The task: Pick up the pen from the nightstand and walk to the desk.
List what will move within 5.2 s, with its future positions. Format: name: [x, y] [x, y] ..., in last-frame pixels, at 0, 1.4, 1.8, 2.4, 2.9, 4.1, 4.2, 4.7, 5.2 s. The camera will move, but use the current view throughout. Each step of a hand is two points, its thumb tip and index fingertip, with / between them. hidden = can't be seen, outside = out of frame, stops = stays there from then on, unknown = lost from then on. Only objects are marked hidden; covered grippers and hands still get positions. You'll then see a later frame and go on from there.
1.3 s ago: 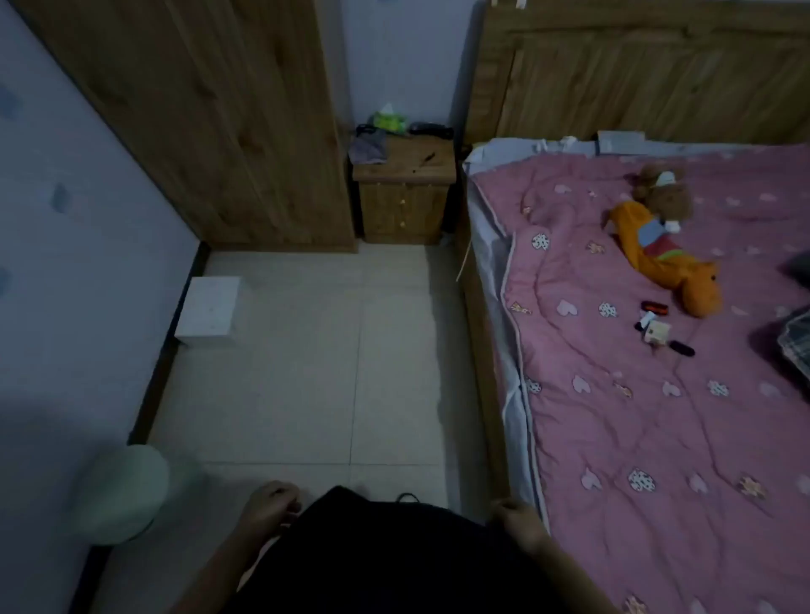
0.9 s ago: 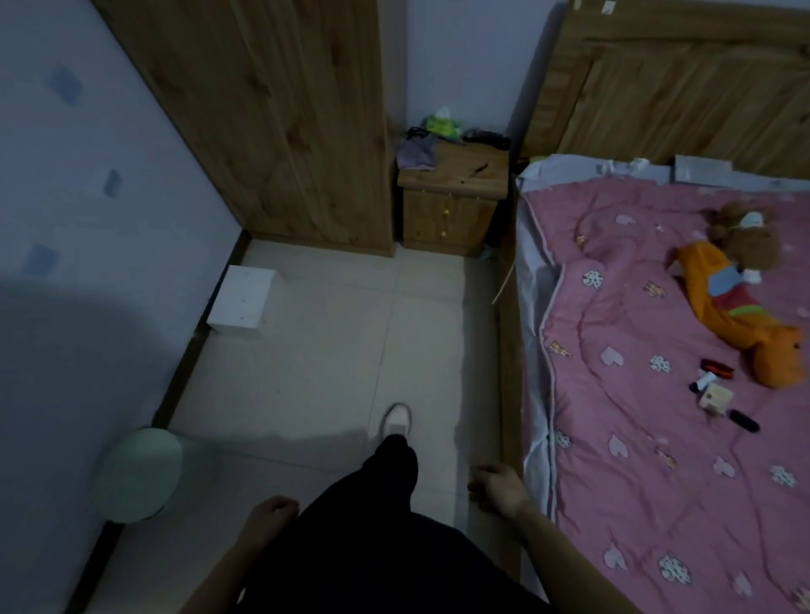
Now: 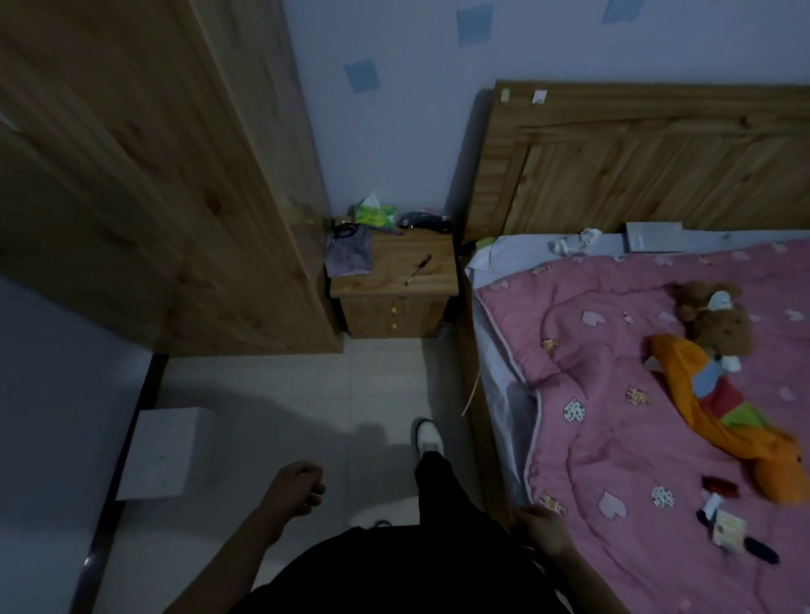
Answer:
black gel pen: [418, 270] hidden [418, 267] [478, 307] [539, 389] outside outside outside outside

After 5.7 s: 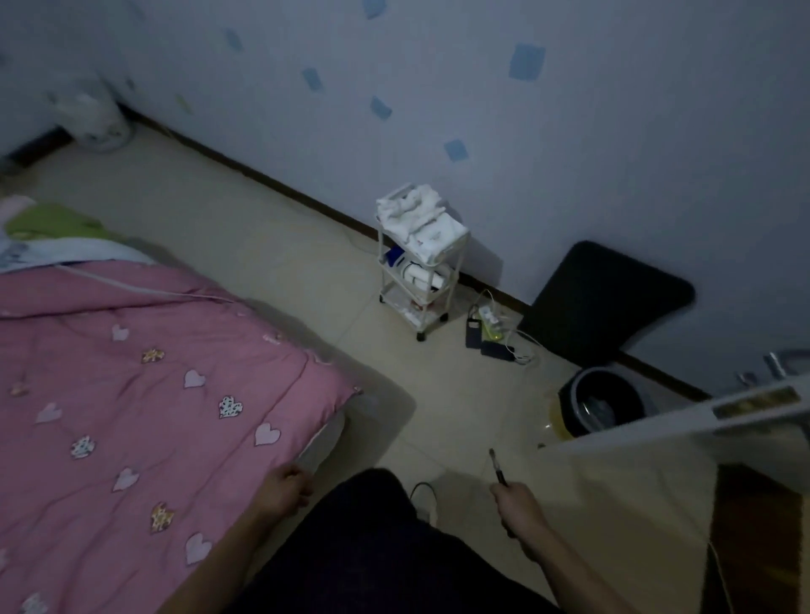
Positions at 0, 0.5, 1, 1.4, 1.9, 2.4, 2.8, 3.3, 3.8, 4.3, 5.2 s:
black gel pen: [502, 481] [461, 317] [427, 224] [345, 156] [252, 115] [216, 88] [164, 68] [54, 47] outside outside outside
left hand: [304, 477]/[310, 486] [307, 366]/[311, 371] [277, 246]/[285, 242] [242, 231]/[249, 224] [190, 203]/[193, 194] [99, 128]/[102, 121] [72, 125]/[75, 120] [22, 113]/[26, 110] outside outside outside
right hand: [497, 490]/[498, 503] [459, 329]/[462, 329] [428, 235]/[428, 240] [348, 166]/[350, 162] [255, 124]/[256, 118] [220, 97]/[219, 92] [166, 74]/[167, 76] [59, 53]/[61, 51] outside/[4, 44] outside outside

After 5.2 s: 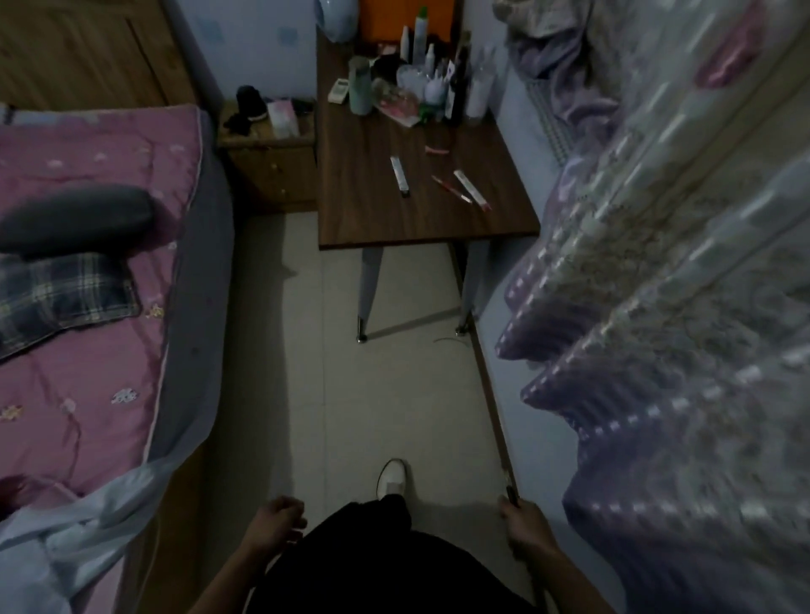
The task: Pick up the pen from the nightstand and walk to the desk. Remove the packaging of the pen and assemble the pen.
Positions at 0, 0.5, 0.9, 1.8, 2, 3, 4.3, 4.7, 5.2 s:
black gel pen: [513, 498] [487, 346] [472, 258] [393, 153] [380, 152] [377, 162] [358, 200] [367, 180] [374, 161]
left hand: [299, 510]/[305, 516] [345, 330]/[349, 334] [338, 299]/[344, 303] [390, 159]/[397, 163] [383, 154]/[391, 155] [380, 153]/[379, 173] [367, 197]/[367, 209] [374, 179]/[375, 187] [383, 164]/[385, 171]

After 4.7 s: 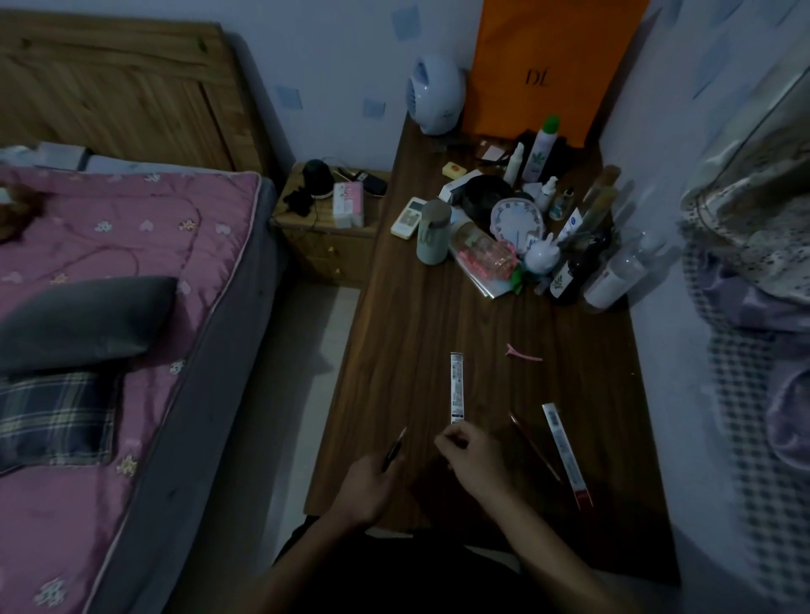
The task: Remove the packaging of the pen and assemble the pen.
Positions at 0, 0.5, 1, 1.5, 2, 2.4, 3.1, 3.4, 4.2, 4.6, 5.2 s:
black gel pen: [391, 456] [403, 454] [409, 454] [408, 460] [407, 459] [409, 457] [409, 458] [408, 462] [421, 466] stops
left hand: [403, 453]/[400, 479] [420, 447]/[417, 479] [424, 445]/[428, 478] [424, 454]/[409, 487] [422, 451]/[416, 483] [423, 452]/[424, 485] [427, 452]/[407, 485] [422, 459]/[402, 494] [434, 469]/[417, 498] [435, 462]/[422, 490] [435, 459]/[420, 489]
right hand: [435, 438]/[438, 442] [412, 433]/[414, 435] [419, 433]/[416, 435] [417, 438]/[418, 439] [414, 438]/[419, 437] [420, 439]/[414, 436] [431, 429]/[423, 428] [461, 422]/[454, 420] [479, 471]/[476, 468] [475, 468]/[474, 457] [430, 441]/[426, 442]

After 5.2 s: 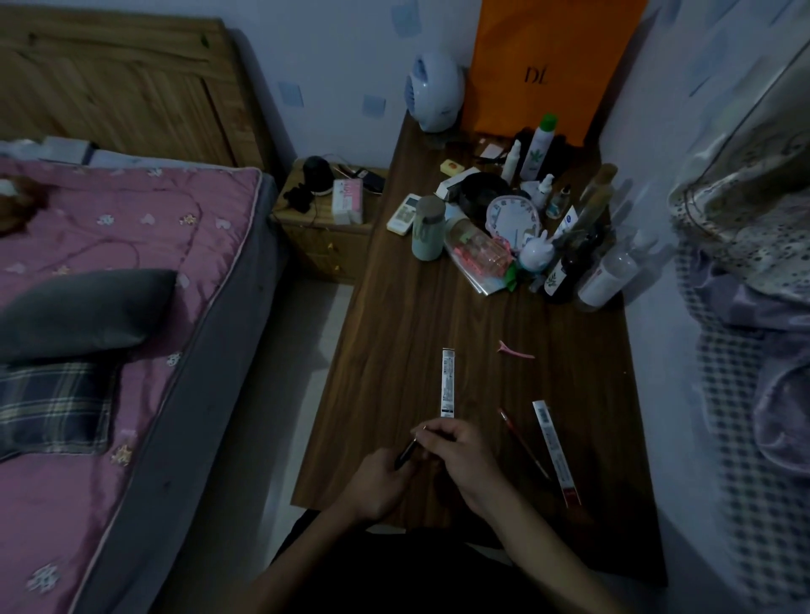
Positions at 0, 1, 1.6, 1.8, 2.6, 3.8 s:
black gel pen: [404, 456] [386, 464] [381, 447] [389, 448] [394, 447] [388, 431]
thin pen ink refill: [419, 438] [421, 430] [490, 468] [494, 486] [488, 489] hidden
black and white refill packet: [447, 387] [447, 387] [447, 387] [447, 387] [447, 387] [441, 372]
left hand: [420, 452]/[404, 481] [405, 463]/[390, 489] [394, 445]/[396, 469] [399, 448]/[394, 469] [401, 454]/[392, 437] [399, 439]/[398, 443]
right hand: [415, 433]/[410, 435] [441, 406]/[433, 396] [484, 438]/[484, 429] [486, 458]/[488, 450] [478, 461]/[485, 456] [445, 409]/[452, 411]

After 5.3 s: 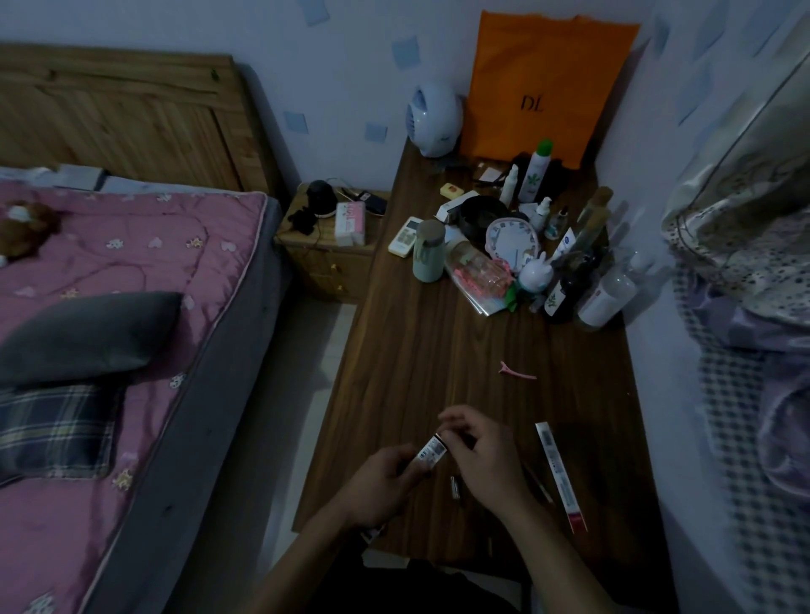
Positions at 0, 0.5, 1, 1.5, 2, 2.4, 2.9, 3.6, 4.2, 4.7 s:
black and white refill packet: [425, 458] [432, 458] [428, 469] [421, 427] [412, 407] [411, 411] [409, 411] [395, 416] stops
left hand: [430, 458]/[426, 476] [434, 459]/[430, 478] [443, 464]/[415, 471] [409, 443]/[407, 411] [413, 390]/[422, 402] [415, 392]/[424, 407] [412, 395]/[426, 393] [366, 387]/[386, 400] [366, 394]/[382, 410] [357, 394]/[373, 408]
right hand: [442, 429]/[434, 418] [454, 441]/[443, 438] [443, 466]/[438, 469] [465, 451]/[457, 447] [448, 449]/[428, 454] [439, 456]/[426, 453] [431, 447]/[419, 449] [439, 450]/[434, 446] [450, 446]/[443, 445] [450, 448]/[445, 446]

